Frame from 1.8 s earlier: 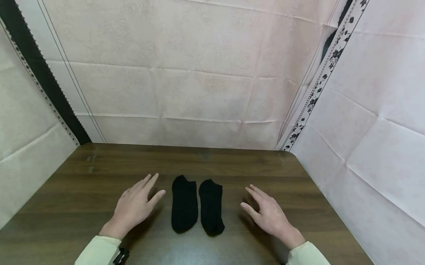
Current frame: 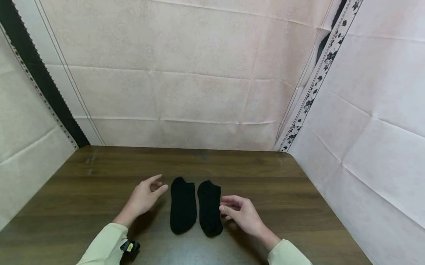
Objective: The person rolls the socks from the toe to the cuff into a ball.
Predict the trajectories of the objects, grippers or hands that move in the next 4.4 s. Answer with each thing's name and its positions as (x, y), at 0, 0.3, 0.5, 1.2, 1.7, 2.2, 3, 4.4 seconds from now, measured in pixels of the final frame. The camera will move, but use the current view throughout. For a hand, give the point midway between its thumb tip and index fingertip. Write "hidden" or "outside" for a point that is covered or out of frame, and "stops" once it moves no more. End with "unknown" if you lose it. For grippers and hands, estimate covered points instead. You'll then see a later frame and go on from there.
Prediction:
left hand: (163, 181) (166, 180) (166, 179) (169, 179) (171, 179) (172, 179) (173, 183) (176, 186)
right hand: (220, 204) (216, 202) (213, 201) (204, 202) (199, 205) (196, 207) (192, 209) (190, 219)

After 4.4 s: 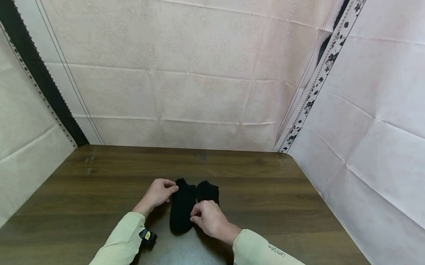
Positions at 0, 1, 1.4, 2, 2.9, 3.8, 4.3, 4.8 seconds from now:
black ankle sock: (182, 207) (181, 208) (184, 207) (190, 204) (207, 202) (211, 205) stops
left hand: (175, 187) (176, 184) (177, 182) (182, 177) (197, 178) (200, 185) (198, 192) (200, 207)
right hand: (189, 220) (189, 217) (191, 216) (197, 212) (217, 207) (222, 210) stops

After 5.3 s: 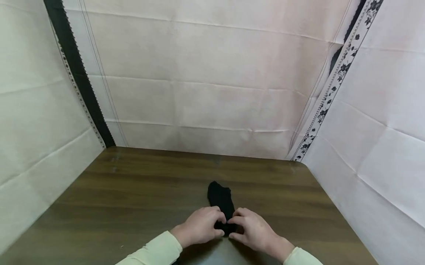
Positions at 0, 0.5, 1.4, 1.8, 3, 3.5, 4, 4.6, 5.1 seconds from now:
left hand: (223, 231) (222, 235) (223, 230) (221, 230) (220, 230) (216, 228) (216, 225) (220, 229) (218, 224)

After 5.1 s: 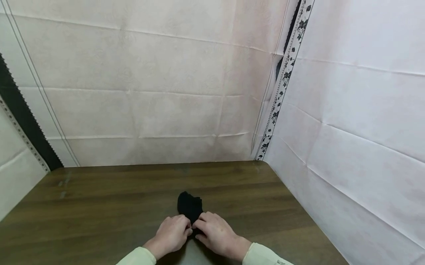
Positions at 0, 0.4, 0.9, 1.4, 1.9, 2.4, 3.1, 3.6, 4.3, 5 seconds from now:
black ankle sock: (191, 209) (191, 210) (191, 210) (190, 210) (191, 210) (190, 213) (193, 216) stops

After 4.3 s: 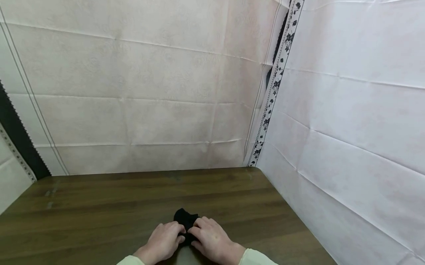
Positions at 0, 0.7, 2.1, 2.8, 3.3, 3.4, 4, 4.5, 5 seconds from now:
black ankle sock: (187, 223) (187, 223) (186, 227) (186, 229) (185, 231) (185, 231) (187, 233) stops
black ankle sock: (187, 224) (187, 224) (186, 227) (186, 229) (185, 231) (185, 231) (187, 233) stops

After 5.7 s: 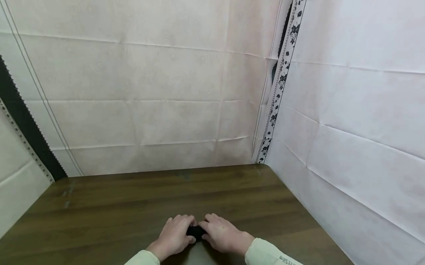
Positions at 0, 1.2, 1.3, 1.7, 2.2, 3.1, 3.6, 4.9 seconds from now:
black ankle sock: (195, 232) (198, 233) (199, 234) (198, 231) (199, 217) (195, 202) stops
black ankle sock: (195, 232) (198, 233) (199, 234) (198, 231) (199, 217) (195, 202) stops
left hand: (195, 234) (194, 234) (194, 234) (198, 233) (195, 223) (190, 204) (187, 201) (188, 201)
right hand: (198, 234) (197, 237) (197, 237) (198, 235) (197, 222) (193, 207) (192, 205) (195, 203)

